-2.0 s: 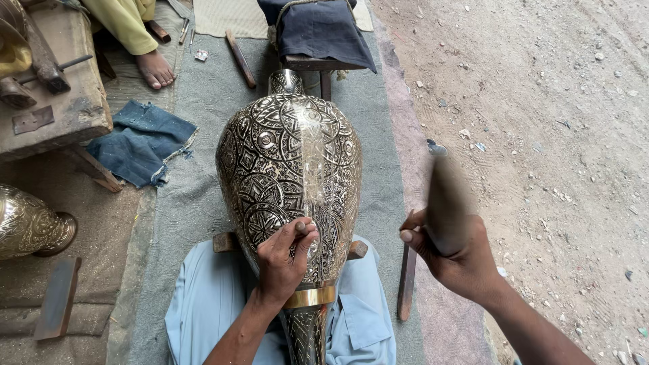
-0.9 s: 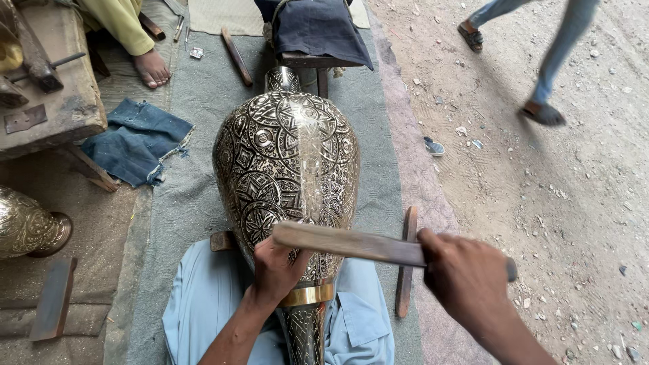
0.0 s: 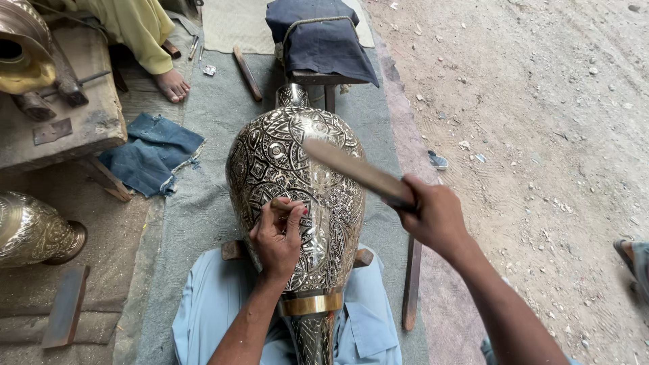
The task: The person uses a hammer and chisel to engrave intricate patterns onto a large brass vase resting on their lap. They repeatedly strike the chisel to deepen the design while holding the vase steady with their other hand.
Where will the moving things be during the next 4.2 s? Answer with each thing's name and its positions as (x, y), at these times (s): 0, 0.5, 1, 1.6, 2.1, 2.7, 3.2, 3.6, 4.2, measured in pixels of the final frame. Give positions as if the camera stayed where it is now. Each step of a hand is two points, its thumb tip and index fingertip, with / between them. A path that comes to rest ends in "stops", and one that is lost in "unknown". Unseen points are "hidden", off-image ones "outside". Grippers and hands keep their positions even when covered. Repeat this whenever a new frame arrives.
long wooden striking stick: (373, 180) (339, 192) (375, 197) (373, 196) (352, 195) (377, 200) (384, 158) (391, 178) (372, 189)
small metal chisel: (283, 206) (285, 218) (284, 216) (287, 215) (292, 209) (290, 216) (301, 204) (303, 204) (309, 203)
left hand: (298, 206)/(291, 200) (300, 208)/(294, 207) (299, 209)/(293, 202) (304, 208)/(295, 199) (308, 210)/(305, 207) (309, 210)/(302, 201) (314, 208)/(312, 199) (316, 209)/(313, 197) (321, 213)/(319, 204)
right hand: (393, 203)/(400, 196) (383, 189)/(375, 186) (405, 193)/(399, 195) (401, 194)/(394, 192) (401, 208)/(387, 205) (417, 202)/(409, 205) (376, 199)/(373, 195) (395, 206)/(385, 198) (406, 209)/(400, 208)

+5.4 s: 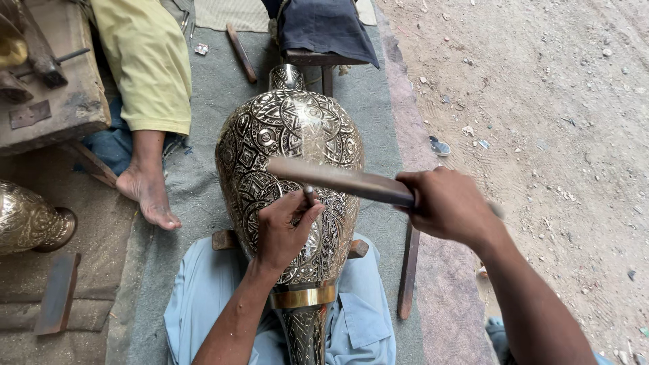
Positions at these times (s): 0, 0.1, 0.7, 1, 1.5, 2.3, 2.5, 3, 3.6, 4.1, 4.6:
long wooden striking stick: (375, 188) (372, 170) (382, 156) (383, 174) (381, 190) (382, 202) (378, 206) (411, 188) (416, 200) (383, 216) (437, 208)
small metal chisel: (307, 195) (307, 194) (313, 199) (318, 196) (317, 199) (324, 204) (325, 204) (330, 206) (333, 211) (334, 211) (336, 216)
left hand: (319, 206)/(316, 199) (319, 205)/(317, 191) (323, 208)/(321, 199) (327, 209)/(323, 195) (327, 210)/(320, 205) (332, 216)/(329, 201) (331, 218)/(329, 205) (333, 223)/(332, 208) (337, 226)/(339, 208) (335, 228)/(336, 216) (336, 230)/(337, 221)
right hand: (405, 205)/(395, 198) (386, 208)/(388, 203) (403, 206)/(395, 197) (393, 208)/(396, 207) (406, 221)/(398, 214) (404, 229)/(396, 218) (405, 228)/(403, 226) (387, 222)/(388, 222) (385, 233)/(390, 228) (407, 250)/(402, 238) (394, 238)/(396, 234)

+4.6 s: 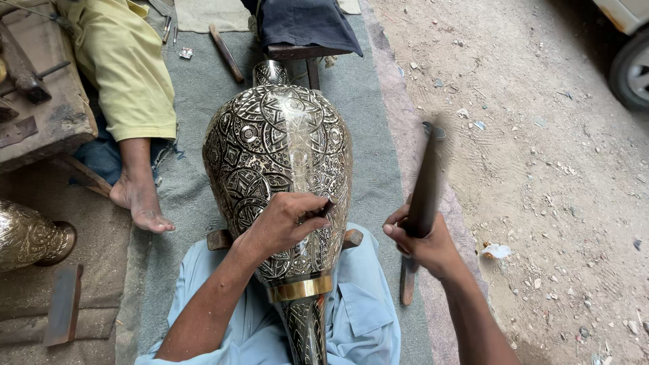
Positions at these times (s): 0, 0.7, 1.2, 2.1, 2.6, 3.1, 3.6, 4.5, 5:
long wooden striking stick: (426, 193) (394, 209) (416, 216) (408, 226) (392, 230) (386, 250) (418, 257) (441, 258) (394, 258)
small metal chisel: (327, 208) (332, 209) (330, 215) (329, 218) (332, 219) (332, 225) (335, 232) (332, 235) (330, 238)
left hand: (328, 222)/(328, 213) (331, 226)/(329, 214) (330, 228)/(333, 214) (327, 232)/(331, 219) (326, 235)/(336, 222) (328, 240)/(339, 223) (329, 244)/(344, 231) (324, 248)/(339, 233) (323, 251)/(337, 239)
right hand: (385, 226)/(387, 222) (395, 246)/(399, 239) (385, 251)/(390, 251) (381, 250)/(386, 248) (392, 263)/(397, 259) (398, 284)/(401, 272) (372, 278)/(374, 278) (394, 266)/(397, 264) (390, 279)/(397, 273)

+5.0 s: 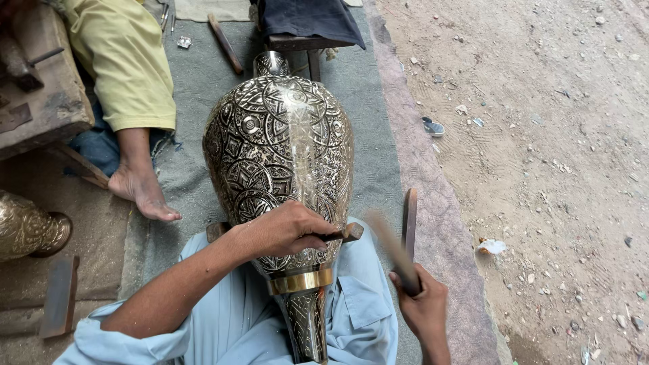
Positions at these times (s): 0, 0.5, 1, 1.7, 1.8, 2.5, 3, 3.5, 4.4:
long wooden striking stick: (396, 257) (372, 265) (380, 276) (448, 342) (373, 278) (389, 239) (447, 192) (381, 196) (400, 221)
small metal chisel: (333, 236) (327, 246) (333, 250) (331, 263) (328, 262) (281, 179) (321, 180) (328, 187) (325, 188)
left hand: (325, 249)/(340, 237) (319, 256)/(334, 247) (320, 262)/(340, 251) (314, 269)/(337, 263) (309, 266)/(331, 265) (295, 191)/(289, 186) (320, 199)/(325, 182) (319, 203)/(332, 188) (319, 203)/(332, 188)
right hand: (391, 277)/(398, 272) (388, 285)/(388, 274) (375, 285)/(381, 281) (411, 296)/(419, 288) (388, 297)/(385, 281) (374, 274)/(383, 278) (395, 237)/(404, 236) (395, 234)/(403, 227) (391, 242)/(396, 241)

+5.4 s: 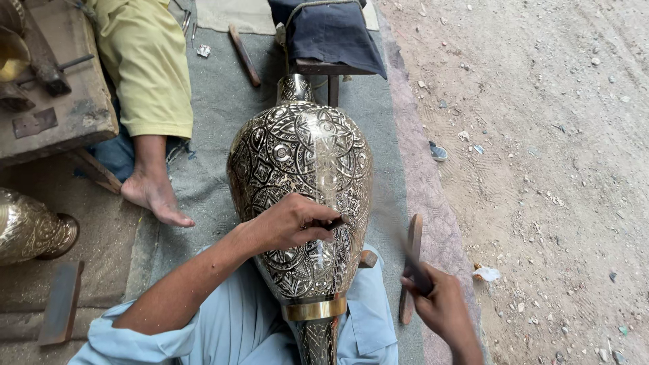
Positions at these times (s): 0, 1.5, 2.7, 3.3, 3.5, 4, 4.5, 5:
long wooden striking stick: (410, 258) (357, 192) (321, 217) (331, 217) (305, 227) (346, 221) (324, 230) (350, 235)
small metal chisel: (336, 222) (278, 217) (282, 243) (282, 243) (283, 244) (284, 245) hidden hidden
left hand: (331, 239)/(340, 225) (293, 220)/(289, 217) (296, 225)/(289, 221) (295, 228)/(290, 224) (296, 234)/(297, 230) (297, 229)/(292, 222) (299, 234)/(295, 231) (301, 235)/(298, 224)
right hand: (404, 281)/(407, 277) (409, 222)/(405, 214) (392, 202)/(387, 201) (390, 208)/(396, 214) (390, 212)/(383, 210) (418, 228)/(421, 220) (407, 223)/(403, 215) (420, 240)/(416, 220)

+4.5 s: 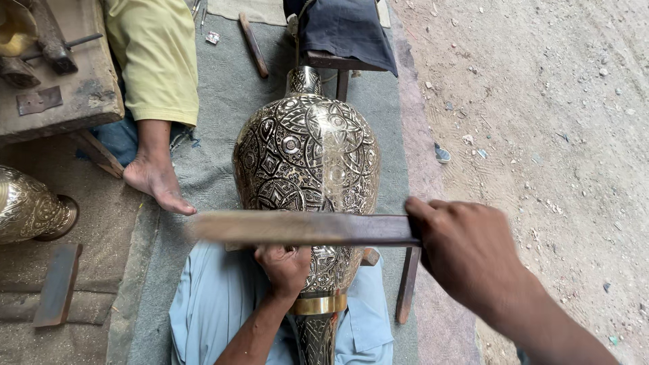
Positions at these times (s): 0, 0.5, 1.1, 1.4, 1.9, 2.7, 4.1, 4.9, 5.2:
long wooden striking stick: (335, 229) (360, 235) (421, 203) (384, 222) (415, 239) (396, 222) (390, 231) (394, 234) (436, 251)
small metal chisel: hidden hidden (278, 175) (350, 182) (360, 190) (360, 195) (355, 204) (350, 206) (346, 206)
left hand: (305, 232)/(301, 228) (308, 232)/(305, 221) (291, 180)/(286, 165) (346, 200)/(354, 185) (350, 203)/(363, 193) (345, 207)/(364, 199) (337, 212)/(357, 207) stops
right hand: (420, 228)/(415, 218) (432, 245)/(428, 225) (404, 243)/(411, 240) (389, 262)/(398, 257) (398, 257)/(403, 256) (392, 261)/(400, 262) (387, 269)/(397, 266) (387, 265)/(397, 269) (392, 256)/(397, 255)

